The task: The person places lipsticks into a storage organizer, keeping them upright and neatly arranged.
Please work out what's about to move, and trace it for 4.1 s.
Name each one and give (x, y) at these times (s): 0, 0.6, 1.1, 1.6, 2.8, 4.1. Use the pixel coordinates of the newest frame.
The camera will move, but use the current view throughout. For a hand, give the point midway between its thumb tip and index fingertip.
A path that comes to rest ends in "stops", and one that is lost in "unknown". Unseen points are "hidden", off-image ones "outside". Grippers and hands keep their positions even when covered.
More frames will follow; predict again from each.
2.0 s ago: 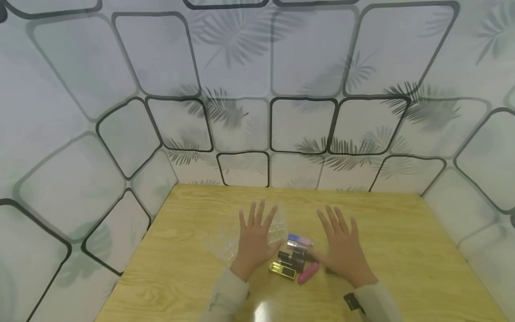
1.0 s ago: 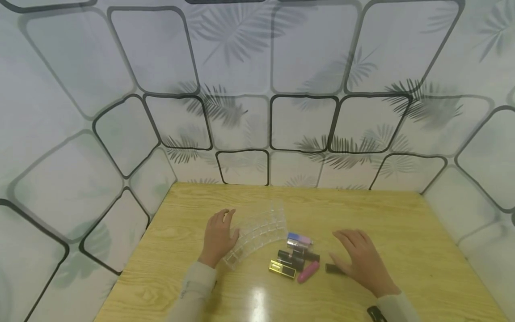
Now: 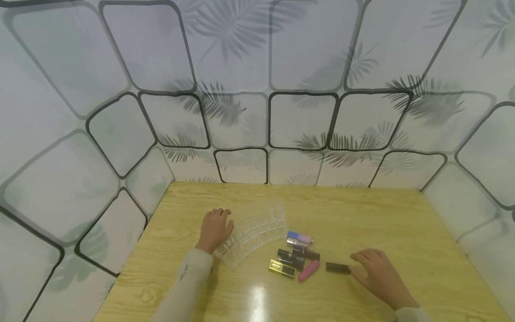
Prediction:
left hand: (231, 217) (225, 217) (222, 218) (221, 222) (225, 219) (224, 219)
right hand: (348, 262) (351, 265) (353, 266) (353, 268) (339, 268) (338, 269)

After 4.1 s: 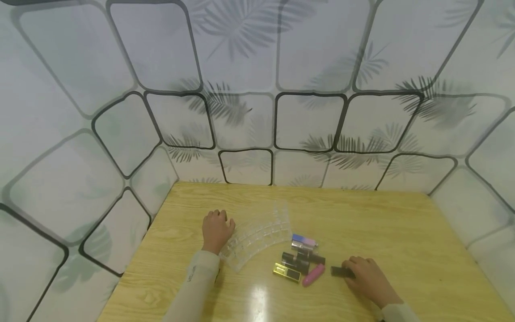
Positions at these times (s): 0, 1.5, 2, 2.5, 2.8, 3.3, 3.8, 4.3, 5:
black lipstick tube: (343, 272) (350, 270) (353, 268) (352, 267) (351, 266) (346, 255) (338, 247) (335, 246) (323, 249)
left hand: (228, 220) (227, 218) (233, 228) (236, 234) (236, 235) (236, 234) (236, 235) (243, 231) (315, 251)
right hand: (344, 273) (351, 274) (353, 272) (352, 271) (351, 269) (347, 257) (342, 249) (337, 248) (325, 251)

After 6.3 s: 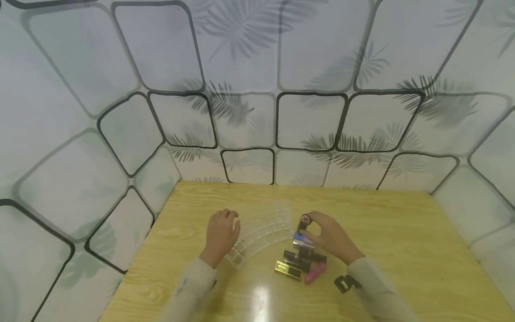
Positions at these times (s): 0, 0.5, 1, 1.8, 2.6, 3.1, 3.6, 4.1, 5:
black lipstick tube: (303, 224) (292, 210) (287, 212) stops
left hand: (239, 219) (226, 214) (230, 215) stops
right hand: (301, 228) (290, 213) (285, 215) (285, 218) (289, 213) (299, 214) (314, 246) (310, 277) (307, 281)

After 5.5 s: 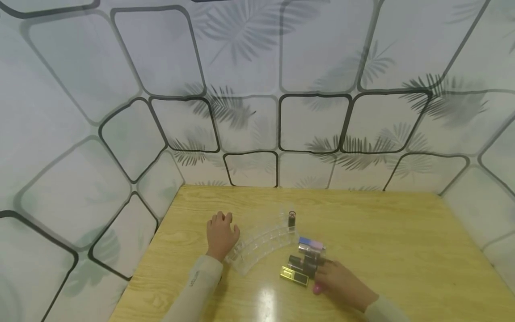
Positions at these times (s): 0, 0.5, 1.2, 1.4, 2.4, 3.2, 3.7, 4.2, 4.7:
rounded pink lipstick tube: (319, 287) (321, 290) (320, 290) (320, 290) (321, 285) (324, 264) (324, 249) (316, 239) (305, 230)
right hand: (315, 289) (315, 292) (315, 292) (315, 292) (316, 285) (318, 266) (317, 252) (310, 242) (300, 232)

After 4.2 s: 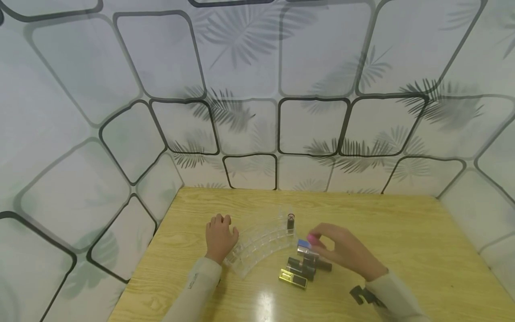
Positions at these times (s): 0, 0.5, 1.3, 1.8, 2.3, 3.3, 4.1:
rounded pink lipstick tube: (315, 241) (304, 232) (291, 221) (284, 216) (283, 214) (281, 218) (277, 221)
right hand: (309, 243) (299, 234) (288, 224) (281, 219) (280, 215) (277, 218) (274, 220)

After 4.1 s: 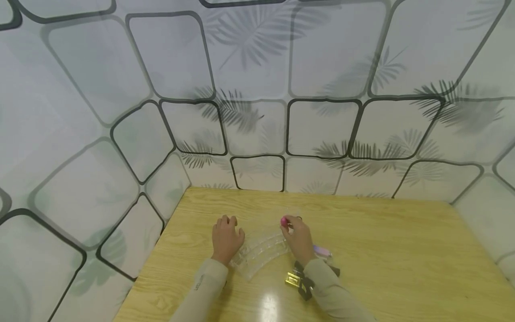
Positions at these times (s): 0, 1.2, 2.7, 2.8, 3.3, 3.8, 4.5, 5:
right hand: (282, 222) (283, 224) (298, 230) (301, 233) (316, 245) (322, 250) (326, 261) (327, 267)

